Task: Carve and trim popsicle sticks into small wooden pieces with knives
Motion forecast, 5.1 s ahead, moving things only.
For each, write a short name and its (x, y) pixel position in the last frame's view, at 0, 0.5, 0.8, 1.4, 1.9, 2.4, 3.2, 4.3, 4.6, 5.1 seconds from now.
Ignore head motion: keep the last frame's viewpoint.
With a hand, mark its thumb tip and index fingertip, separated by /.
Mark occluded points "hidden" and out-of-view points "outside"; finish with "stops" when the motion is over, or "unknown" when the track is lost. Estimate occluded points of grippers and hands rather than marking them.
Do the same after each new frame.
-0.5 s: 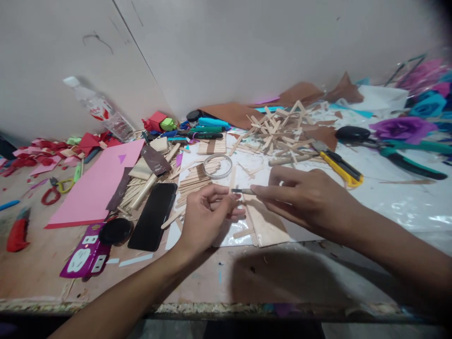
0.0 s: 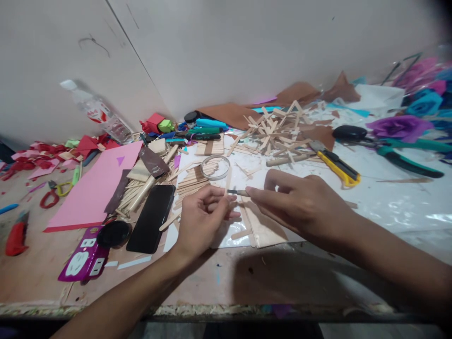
popsicle stick: (227, 186) (227, 187) (227, 188) (225, 179) (226, 179) (223, 177) (226, 177) (224, 177) (225, 178) (228, 180)
left hand: (236, 195)/(231, 198) (236, 196)/(232, 201) (236, 196)/(232, 202) (230, 188)/(231, 190) (234, 190)/(233, 192) (231, 191)/(229, 191) (232, 191)/(232, 192) (229, 194)/(232, 193) (230, 196)/(228, 185) (232, 201)/(232, 190)
right hand: (261, 199)/(248, 193) (260, 203)/(247, 197) (256, 205)/(246, 200) (254, 201)/(244, 196) (252, 201)/(239, 196) (253, 202)/(239, 190) (252, 202)/(238, 192) (261, 195)/(245, 187) (257, 197)/(246, 187) (256, 196)/(243, 187)

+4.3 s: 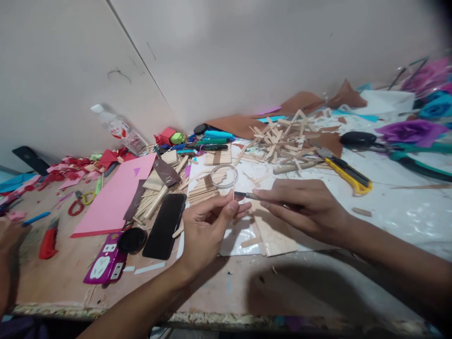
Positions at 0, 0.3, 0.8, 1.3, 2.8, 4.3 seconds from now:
popsicle stick: (234, 186) (235, 187) (237, 189) (238, 187) (240, 191) (242, 193)
right hand: (270, 203)/(254, 195) (266, 205)/(255, 195) (265, 203)/(252, 195) (278, 200)/(261, 194) (281, 204)/(274, 206) (280, 206)/(268, 204)

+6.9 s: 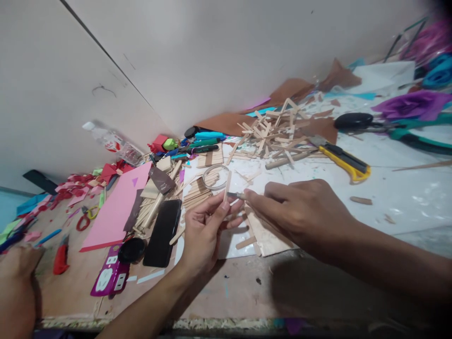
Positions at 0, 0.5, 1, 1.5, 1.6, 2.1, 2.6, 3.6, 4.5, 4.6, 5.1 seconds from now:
wooden-handled carving knife: (244, 196) (242, 197) (241, 197) (244, 195) (244, 196) (242, 197) (241, 197) (247, 199) (245, 198) (244, 200) (252, 201)
left hand: (231, 202)/(228, 193) (229, 204)/(229, 195) (227, 208)/(226, 195) (231, 205)/(230, 192) (232, 205)/(230, 193) (232, 208)/(231, 199) (231, 210)/(232, 203) (236, 212)/(237, 205) (237, 206)/(236, 200) (237, 206)/(236, 201) (223, 197)/(222, 197)
right hand: (266, 201)/(251, 195) (262, 204)/(246, 195) (259, 205)/(246, 196) (266, 197)/(251, 192) (267, 198)/(251, 192) (262, 204)/(249, 195) (261, 202)/(247, 195) (258, 200)/(252, 199) (254, 204)/(254, 201) (257, 208)/(253, 203) (267, 209)/(262, 207)

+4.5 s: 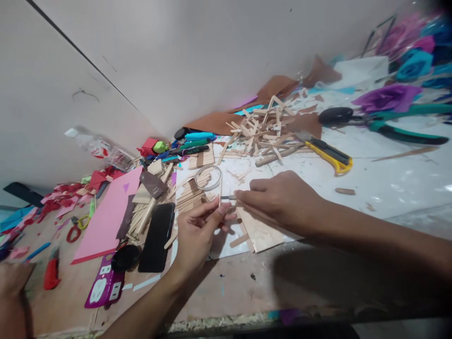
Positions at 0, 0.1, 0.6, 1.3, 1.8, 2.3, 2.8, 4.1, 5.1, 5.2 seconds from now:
wooden-handled carving knife: (236, 198) (236, 199) (243, 200) (237, 201) (237, 201) (236, 200) (233, 199) (244, 204) stops
popsicle stick: (220, 190) (221, 192) (213, 187) (217, 191) (219, 192) (218, 192) (215, 192) (230, 199) stops
left hand: (228, 206)/(227, 200) (228, 206)/(228, 201) (215, 198)/(214, 198) (220, 203)/(218, 198) (223, 206)/(223, 202) (223, 208)/(221, 205) (223, 210)/(221, 208) (230, 209)/(230, 210) (231, 207)/(226, 208) (231, 207)/(226, 208)
right hand: (245, 203)/(246, 201) (249, 207)/(245, 202) (258, 207)/(254, 205) (254, 204)/(247, 203) (255, 204)/(246, 201) (255, 202)/(243, 199) (250, 203)/(240, 200) (254, 207)/(261, 212) (262, 207)/(257, 210) (262, 207)/(257, 210)

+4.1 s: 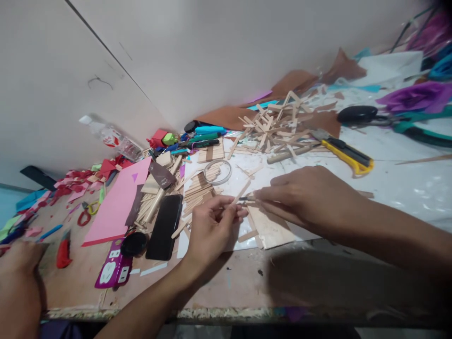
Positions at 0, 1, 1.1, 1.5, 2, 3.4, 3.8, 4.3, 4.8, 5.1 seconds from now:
wooden-handled carving knife: (254, 199) (252, 201) (252, 201) (252, 198) (250, 197) (257, 195) (249, 194) (248, 195) stops
popsicle stick: (240, 193) (239, 193) (239, 192) (237, 190) (235, 188) (242, 192) (233, 188) (231, 188) stops
left hand: (240, 202)/(239, 203) (242, 201)/(236, 202) (242, 201)/(236, 202) (243, 203)/(236, 203) (242, 201)/(235, 204) (248, 207)/(244, 210) (244, 203)/(236, 203) (240, 200)/(235, 202) stops
right hand: (265, 202)/(272, 208) (273, 203)/(267, 205) (273, 202)/(267, 205) (273, 202)/(269, 204) (273, 201)/(263, 200) (266, 195)/(266, 196) (268, 195)/(262, 198) (261, 200)/(256, 199) (257, 204)/(252, 201) (259, 205)/(255, 202)

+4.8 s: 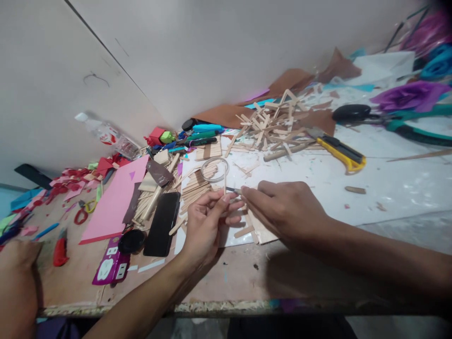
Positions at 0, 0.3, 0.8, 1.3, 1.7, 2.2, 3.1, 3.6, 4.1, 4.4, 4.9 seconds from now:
wooden-handled carving knife: (241, 192) (241, 192) (254, 196) (252, 193) (250, 195) (251, 196) (249, 195) (245, 195) (242, 195) (245, 197) (245, 200)
popsicle stick: (225, 183) (226, 183) (237, 193) (235, 197) (234, 199) (233, 199) (224, 202) (218, 202) (215, 185) (214, 183) (213, 180)
left hand: (235, 195)/(227, 197) (237, 196)/(228, 197) (237, 198)/(235, 199) (238, 199)/(237, 197) (238, 199)/(237, 199) (239, 200)/(240, 199) (236, 200)/(234, 193) (230, 200)/(226, 191) (218, 196)/(217, 187) (220, 198)/(219, 194) (221, 198)/(218, 198)
right hand: (252, 201)/(248, 198) (254, 202)/(251, 199) (263, 192)/(272, 198) (262, 194)/(269, 197) (267, 193)/(264, 196) (269, 196)/(261, 197) (253, 197)/(265, 206) (248, 201)/(255, 209) (241, 201)/(242, 205) (242, 203)/(240, 205) (246, 204)/(237, 197)

